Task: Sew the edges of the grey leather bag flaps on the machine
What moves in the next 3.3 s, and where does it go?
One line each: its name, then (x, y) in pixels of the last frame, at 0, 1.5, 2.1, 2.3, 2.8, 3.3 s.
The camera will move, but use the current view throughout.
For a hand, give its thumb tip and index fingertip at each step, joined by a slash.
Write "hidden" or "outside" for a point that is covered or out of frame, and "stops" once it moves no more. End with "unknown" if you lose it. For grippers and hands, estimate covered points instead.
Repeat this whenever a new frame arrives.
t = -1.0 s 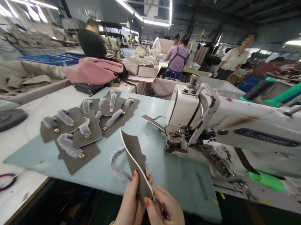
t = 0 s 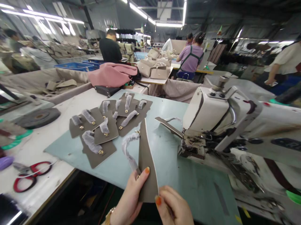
grey leather bag flap with wrapped handle: (147, 164) (173, 130) (173, 130) (174, 128) (175, 124) (166, 129)
small dark thread snips: hidden (191, 159) (192, 158) (191, 160) (180, 175) (183, 176)
left hand: (149, 167)/(153, 162) (178, 148)/(176, 150) (179, 146)/(177, 149) (182, 143)/(179, 146) (180, 141)/(176, 146) (177, 145)/(177, 148)

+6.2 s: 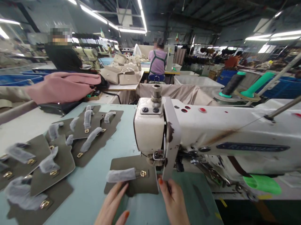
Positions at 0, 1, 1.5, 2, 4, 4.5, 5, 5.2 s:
grey leather bag flap with wrapped handle: (132, 176) (115, 173) (109, 174) (115, 172) (115, 167) (123, 163) (128, 160) (130, 166)
small dark thread snips: (169, 187) (165, 182) (162, 179) (162, 179) (162, 185) (162, 175) (162, 173) (161, 172)
right hand: (161, 180)/(158, 189) (154, 180)/(153, 186) (153, 174)/(151, 184) (154, 174)/(155, 186) (153, 178)/(148, 196) (154, 168)/(147, 181) (153, 164)/(149, 178) (153, 165)/(153, 184)

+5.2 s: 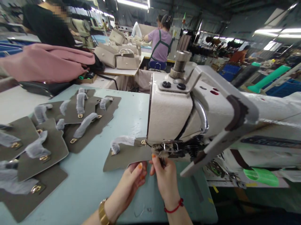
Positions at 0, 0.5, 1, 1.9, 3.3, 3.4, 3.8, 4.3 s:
grey leather bag flap with wrapped handle: (129, 155) (126, 155) (124, 152) (124, 168) (137, 200) (145, 200) (148, 190) (146, 199)
small dark thread snips: (163, 162) (162, 176) (158, 190) (160, 187) (161, 167) (163, 166) (167, 185) (166, 197)
left hand: (144, 167)/(148, 169) (148, 156)/(147, 168) (150, 151)/(145, 161) (150, 150)/(153, 160) (155, 153)/(155, 150) (156, 153)/(157, 151) (135, 166)/(136, 151) (150, 174)/(151, 163)
right hand: (154, 155)/(154, 173) (154, 168)/(152, 183) (150, 184)/(146, 194) (153, 183)/(154, 198) (150, 162)/(152, 171) (152, 163)/(154, 170) (155, 183)/(164, 193) (153, 188)/(150, 197)

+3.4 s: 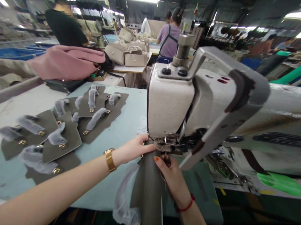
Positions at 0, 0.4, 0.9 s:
grey leather bag flap with wrapped handle: (147, 191) (150, 183) (148, 190)
small dark thread snips: (166, 161) (169, 179) (168, 191)
left hand: (159, 148)/(160, 146) (139, 158)/(141, 145) (153, 167)/(154, 158)
right hand: (155, 157)/(157, 164) (157, 176)/(165, 187) (155, 181)/(152, 190)

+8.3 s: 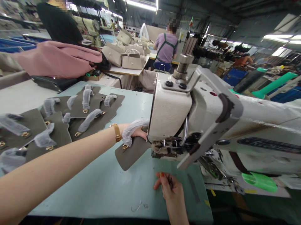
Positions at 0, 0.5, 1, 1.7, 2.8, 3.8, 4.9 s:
grey leather bag flap with wrapped handle: hidden (139, 159) (141, 161) (143, 163) (144, 154) (147, 160) (149, 157)
small dark thread snips: (170, 181) (160, 164) (160, 163) (160, 163) (160, 161) (173, 160) (174, 160)
right hand: (162, 172)/(155, 180) (152, 157)/(150, 170) (151, 156)/(147, 161) (151, 156)/(147, 161) (152, 154)/(151, 166) (164, 158)/(164, 165) (164, 157)/(164, 167)

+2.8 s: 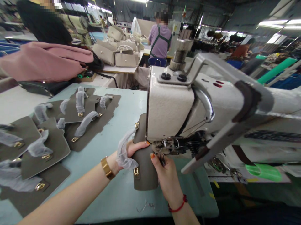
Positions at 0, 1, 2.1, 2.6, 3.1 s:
grey leather bag flap with wrapped handle: (145, 155) (149, 160) (150, 158) (149, 158) (142, 154)
small dark thread snips: (162, 160) (175, 158) (177, 159) (169, 162) (165, 164)
left hand: (148, 145)/(154, 142) (153, 150)/(152, 145) (155, 147)/(152, 139) unknown
right hand: (153, 154)/(153, 166) (166, 158)/(166, 165) (166, 156)/(167, 166) (158, 157)/(164, 171) (154, 159)/(150, 168)

